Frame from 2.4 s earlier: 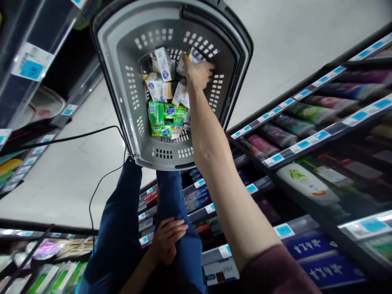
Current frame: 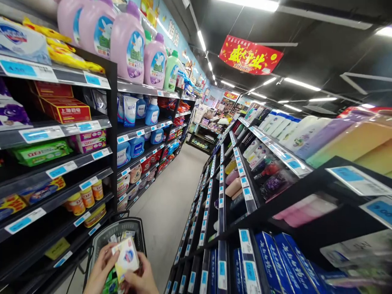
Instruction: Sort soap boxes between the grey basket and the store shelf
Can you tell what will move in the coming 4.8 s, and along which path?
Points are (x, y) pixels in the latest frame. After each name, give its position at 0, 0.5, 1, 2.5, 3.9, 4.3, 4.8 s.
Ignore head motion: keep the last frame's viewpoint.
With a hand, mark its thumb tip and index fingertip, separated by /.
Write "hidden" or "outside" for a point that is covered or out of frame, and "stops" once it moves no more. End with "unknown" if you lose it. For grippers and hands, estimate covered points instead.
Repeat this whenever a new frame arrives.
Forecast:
white and yellow Safeguard soap box: (126, 258) (140, 249) (122, 260) (115, 289) (108, 288) (111, 283) (109, 284)
left hand: (121, 250)/(117, 244) (132, 263)/(127, 236) outside/(97, 256) outside/(88, 278) outside/(83, 281) outside/(81, 283) outside/(77, 283)
right hand: (128, 272)/(129, 258) (153, 247)/(155, 233) (126, 287)/(139, 233) outside/(136, 255) outside/(129, 258) (138, 263)/(129, 250) (137, 266)/(131, 251)

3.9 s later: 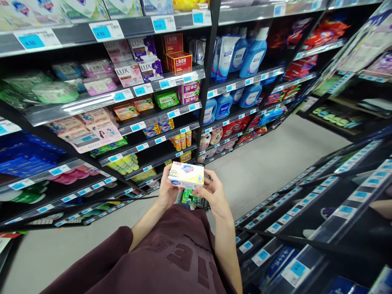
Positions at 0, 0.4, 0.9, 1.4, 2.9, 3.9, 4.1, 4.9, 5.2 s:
white and yellow Safeguard soap box: (186, 175) (188, 174) (187, 174) (187, 175) (185, 175) (195, 174) (190, 172) stops
left hand: (170, 179)/(176, 167) (173, 182)/(175, 166) (172, 182)/(174, 165) (173, 184)/(174, 165) (172, 173)/(176, 161) (178, 179)/(178, 168) (175, 175)/(176, 167) stops
right hand: (195, 186)/(200, 171) (205, 176)/(201, 168) (204, 177)/(202, 169) (203, 178)/(201, 169) (196, 187)/(197, 175) (211, 175)/(205, 168) (203, 180)/(204, 165) stops

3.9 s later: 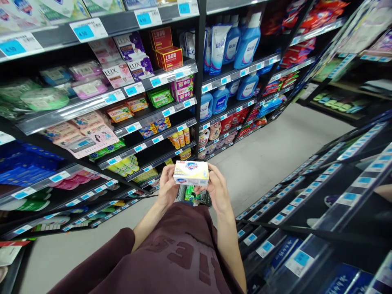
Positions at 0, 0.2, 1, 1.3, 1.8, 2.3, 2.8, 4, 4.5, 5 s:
white and yellow Safeguard soap box: (191, 172) (187, 171) (186, 171) (186, 171) (189, 171) (192, 173) (187, 174) (191, 176) (194, 171) (188, 180)
left hand: (174, 178)/(174, 167) (171, 174)/(172, 166) (170, 173)/(171, 168) (170, 173)/(172, 167) (174, 174)/(175, 161) (178, 176)/(181, 167) (170, 173)/(184, 172) (180, 185)/(186, 176) (190, 185)/(175, 166) (194, 194)/(174, 175)
right hand: (207, 172)/(202, 165) (199, 177)/(200, 163) (199, 174)/(198, 165) (199, 174)/(198, 166) (201, 174)/(201, 163) (204, 173)/(204, 162) (202, 174)/(202, 170) (208, 170)/(203, 162) (205, 169)/(203, 157) (196, 170)/(190, 165)

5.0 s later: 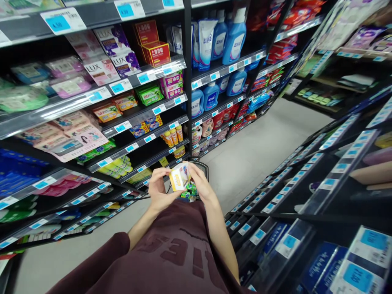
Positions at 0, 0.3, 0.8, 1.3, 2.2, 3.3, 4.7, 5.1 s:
white and yellow Safeguard soap box: (180, 176) (180, 179) (176, 169) (181, 169) (182, 170) (178, 169) (163, 178) (126, 203)
left hand: (186, 190)/(165, 173) (187, 192)/(167, 175) (169, 177)/(157, 161) (176, 181)/(164, 163) (178, 184)/(164, 164) (169, 178)/(160, 165) (154, 177)/(154, 175) (114, 206)/(115, 200)
right hand: (188, 166)/(182, 162) (186, 167)/(181, 162) (189, 167)/(187, 161) (192, 165)/(191, 160) (191, 166)/(191, 161) (192, 165)/(188, 161) (172, 180)/(175, 171) (135, 199)/(140, 189)

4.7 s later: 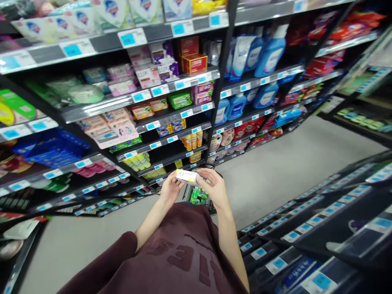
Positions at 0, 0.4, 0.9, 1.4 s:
white and yellow Safeguard soap box: (187, 176) (150, 192) (144, 198) (155, 194)
left hand: (177, 174)/(178, 172) (140, 193)/(140, 188) (134, 195)/(134, 195) (146, 189)/(145, 189)
right hand: (197, 179)/(200, 171) (159, 190)/(163, 182) (150, 195)/(157, 189) (162, 192)/(167, 191)

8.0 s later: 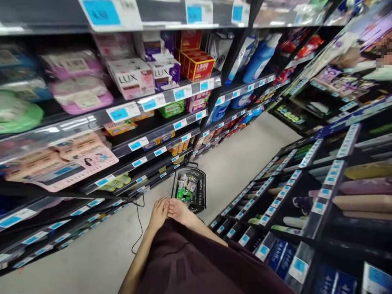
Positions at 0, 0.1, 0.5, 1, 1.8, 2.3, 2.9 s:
right hand: (168, 201)/(166, 201) (188, 199)/(186, 198) (225, 193)/(225, 194) (220, 214)/(221, 215) (216, 214)/(217, 215) (196, 207)/(196, 208) (207, 208)/(207, 207)

